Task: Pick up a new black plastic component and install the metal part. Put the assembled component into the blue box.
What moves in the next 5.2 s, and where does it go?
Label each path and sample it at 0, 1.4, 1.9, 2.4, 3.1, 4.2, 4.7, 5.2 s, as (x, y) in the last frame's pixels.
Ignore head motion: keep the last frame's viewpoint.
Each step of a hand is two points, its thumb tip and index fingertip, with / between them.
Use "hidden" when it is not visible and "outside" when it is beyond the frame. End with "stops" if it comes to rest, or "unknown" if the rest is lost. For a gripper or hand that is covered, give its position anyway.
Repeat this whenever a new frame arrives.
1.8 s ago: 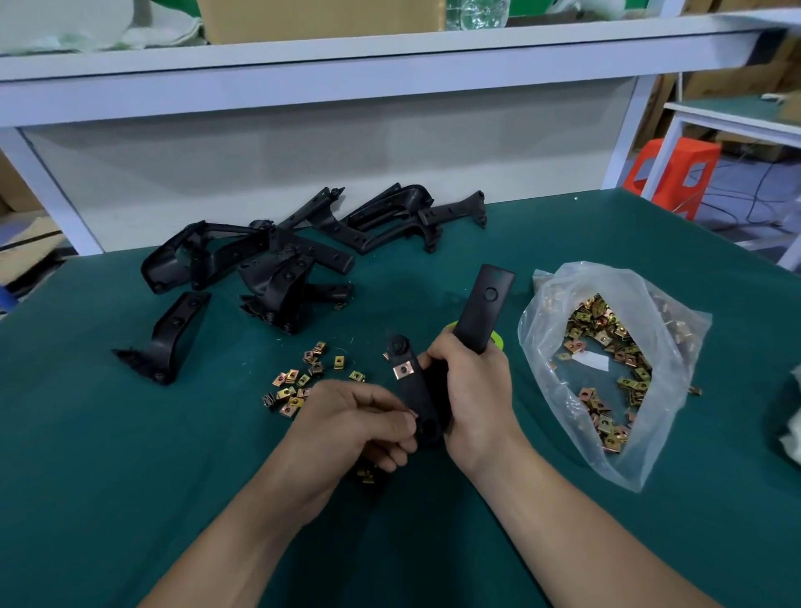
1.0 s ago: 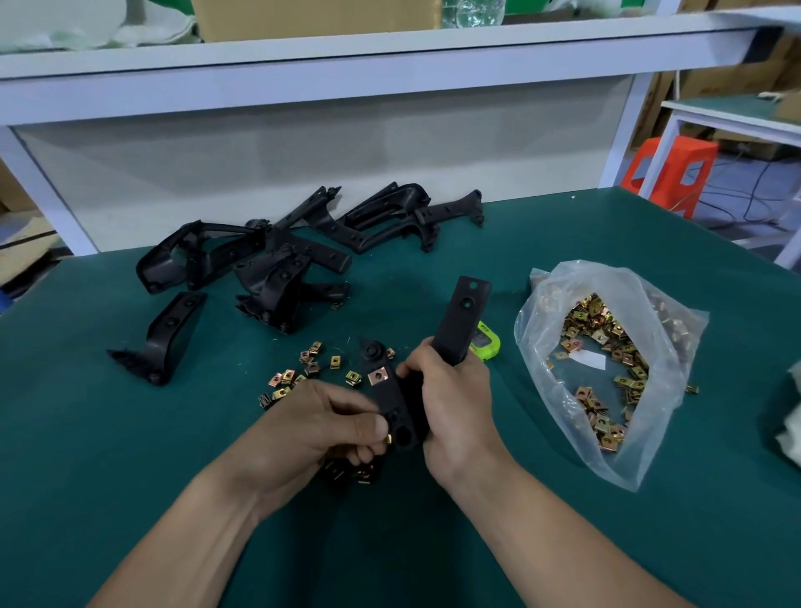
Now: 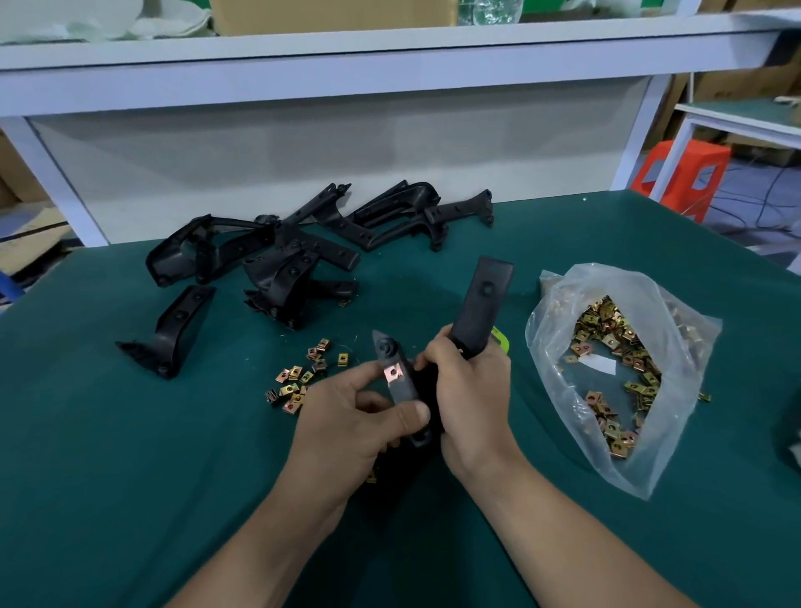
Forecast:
black plastic angled bracket: (453, 353) (468, 364) (455, 350) outside outside hidden hidden hidden
black plastic angled bracket: (314, 291) (314, 291) (314, 291) (314, 291) (314, 291) (314, 291) (314, 291) (324, 242)
tangled black plastic brackets: (279, 278) (279, 278) (279, 278) (279, 278) (279, 278) (279, 278) (279, 278) (288, 255)
small brass clip nut: hidden (437, 394) (403, 370) (681, 439) hidden hidden hidden hidden
left hand: (434, 407)/(422, 364) (466, 432)/(456, 399) (426, 375)/(405, 417) (751, 440)/(652, 508) unknown
right hand: (430, 352)/(437, 355) (448, 344)/(456, 337) (436, 328)/(442, 325) outside/(786, 431) unknown

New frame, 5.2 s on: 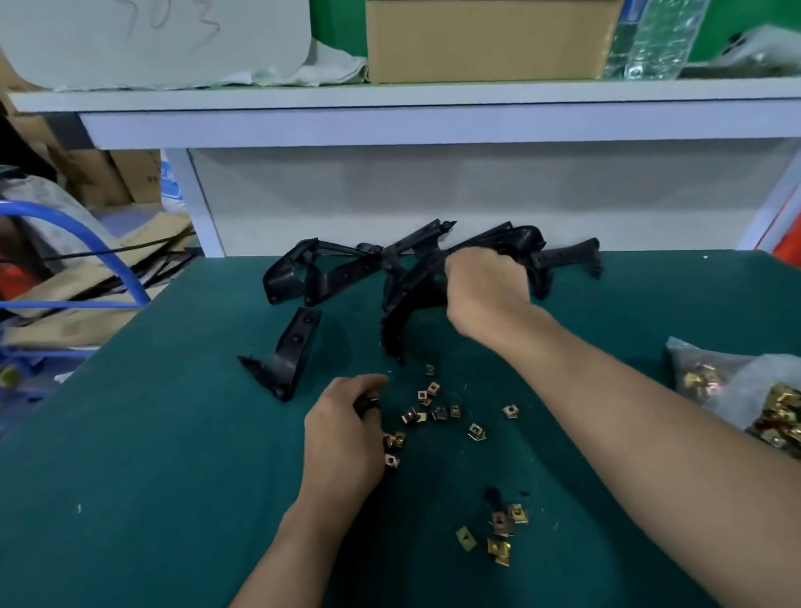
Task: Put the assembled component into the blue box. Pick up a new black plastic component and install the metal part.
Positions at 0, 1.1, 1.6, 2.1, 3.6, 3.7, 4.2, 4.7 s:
black plastic angled bracket: (451, 286) (587, 449) (605, 461) (605, 469) (587, 508) (589, 512) (574, 511) (587, 507)
tangled black plastic brackets: (416, 296) (497, 408) stops
small brass clip nut: hidden hidden (462, 486) (481, 488) (526, 489) (525, 487) (511, 483) (514, 494)
left hand: (365, 405)/(386, 375) (489, 469)/(495, 444) (474, 488)/(480, 467) (512, 490)/(512, 493) (526, 498)/(519, 473) (533, 496)/(524, 471) (501, 488)/(509, 476) (532, 526)/(525, 495)
right hand: (483, 304)/(462, 295) (558, 413)/(553, 432) (591, 421)/(594, 407) (569, 418)/(572, 415) (512, 515)/(529, 489) (523, 506)/(532, 488) (506, 502)/(520, 486) (513, 515)/(528, 495)

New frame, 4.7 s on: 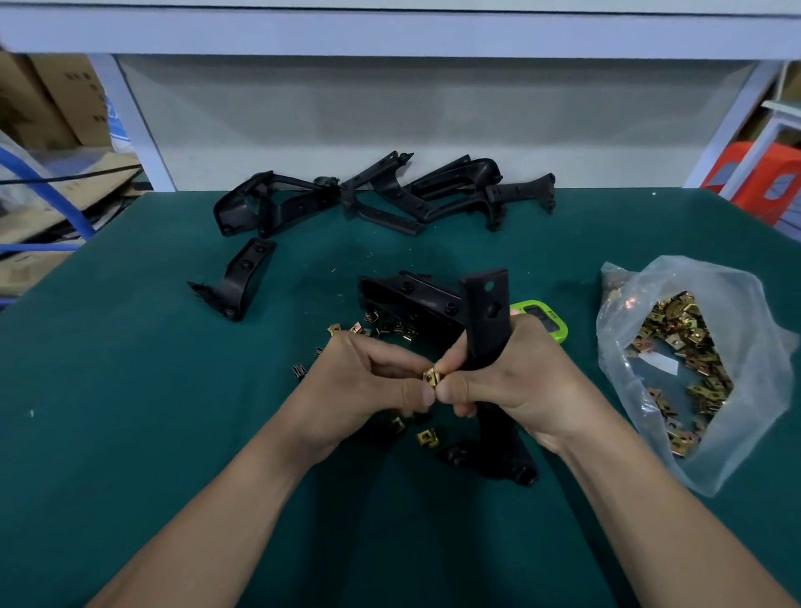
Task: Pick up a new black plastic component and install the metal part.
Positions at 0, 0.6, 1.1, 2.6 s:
black plastic angled bracket: (491, 382) (477, 378) (471, 376) (471, 368)
left hand: (445, 401)/(443, 380) (420, 397)/(434, 385) (425, 400)/(445, 381) (428, 375)/(435, 371)
right hand: (431, 396)/(442, 376) (425, 389)/(432, 382) (428, 395)/(440, 386) (434, 368)/(452, 382)

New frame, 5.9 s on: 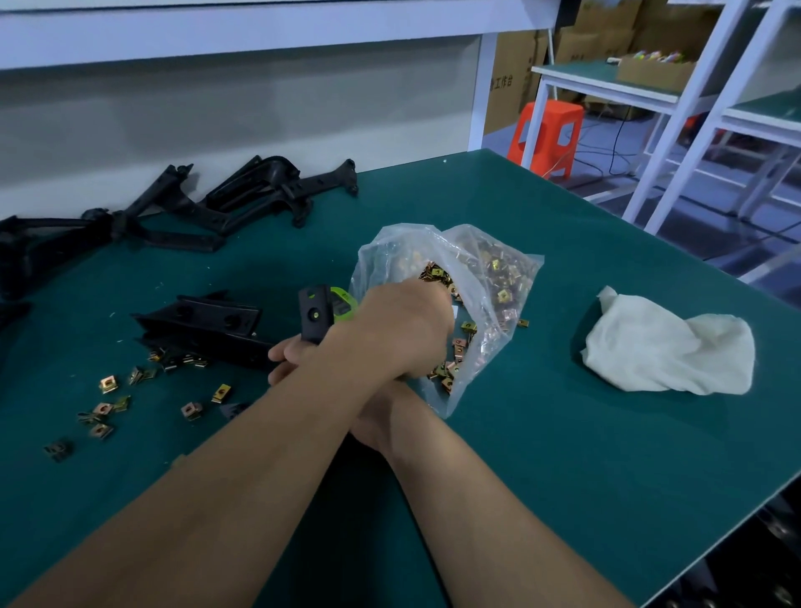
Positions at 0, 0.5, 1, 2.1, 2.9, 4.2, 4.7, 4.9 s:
black plastic angled bracket: hidden hidden (323, 381) (290, 367) (275, 368) (289, 364) (282, 371) (288, 367)
small brass clip nut: hidden hidden (279, 347) (186, 407) (182, 403) (195, 404) (207, 402) (210, 404)

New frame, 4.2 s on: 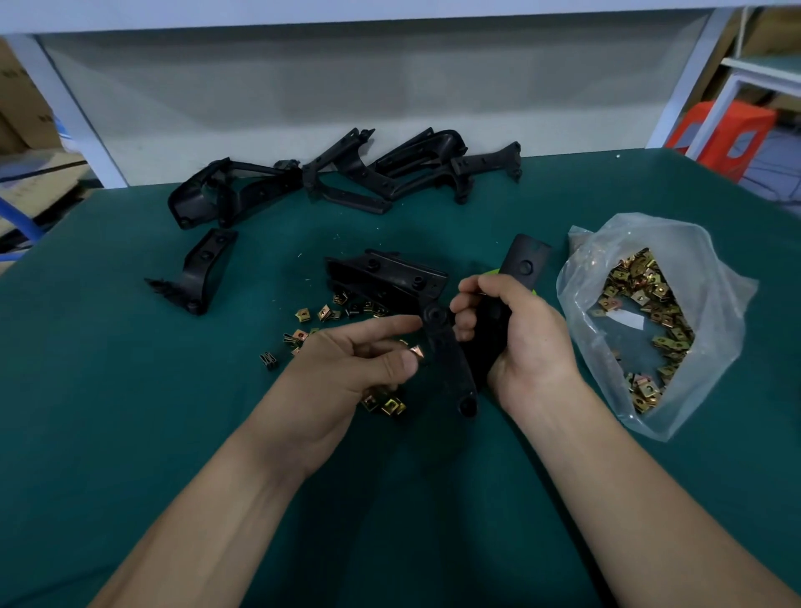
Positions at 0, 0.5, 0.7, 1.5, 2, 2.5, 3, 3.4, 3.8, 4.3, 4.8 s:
black plastic angled bracket: (486, 336) (477, 341) (483, 338) (477, 340) (467, 344) (493, 339) (495, 341) (495, 341) (492, 341) (491, 333) (487, 333)
small brass clip nut: (417, 352) (422, 353) (423, 356) (422, 357) (427, 365) (444, 329) (444, 333) (443, 333) (439, 335) (443, 317) (440, 323)
small brass clip nut: hidden hidden hidden hidden hidden (404, 364) hidden hidden hidden hidden (440, 376)
left hand: (422, 365)/(428, 322) (425, 368)/(432, 328) (426, 368)/(432, 331) (424, 371)/(429, 336) (433, 379)/(430, 337) (404, 359)/(400, 348) (392, 360)/(387, 360) (396, 346)/(388, 347) (371, 321)/(368, 354) (435, 360)/(438, 368) (432, 367)/(443, 381)
right hand: (469, 283)/(462, 291) (463, 285)/(455, 294) (467, 284)/(460, 293) (466, 284)/(459, 293) (455, 297)/(449, 308) (484, 287)/(478, 286) (486, 289)/(480, 287) (486, 288)/(479, 286) (479, 291)/(476, 289) (487, 278)/(481, 282) (483, 278)/(478, 283)

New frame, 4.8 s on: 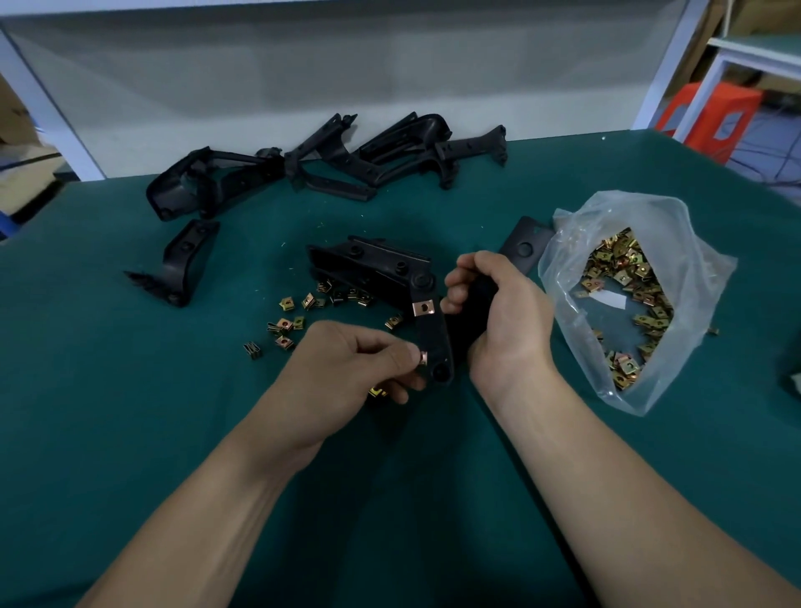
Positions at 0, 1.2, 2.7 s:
small brass clip nut: (423, 307) (423, 288) hidden
small brass clip nut: (422, 359) (428, 336) hidden
left hand: (415, 350)/(425, 363) (455, 338)/(468, 331) unknown
right hand: (464, 260)/(460, 265) (484, 246)/(475, 255) unknown

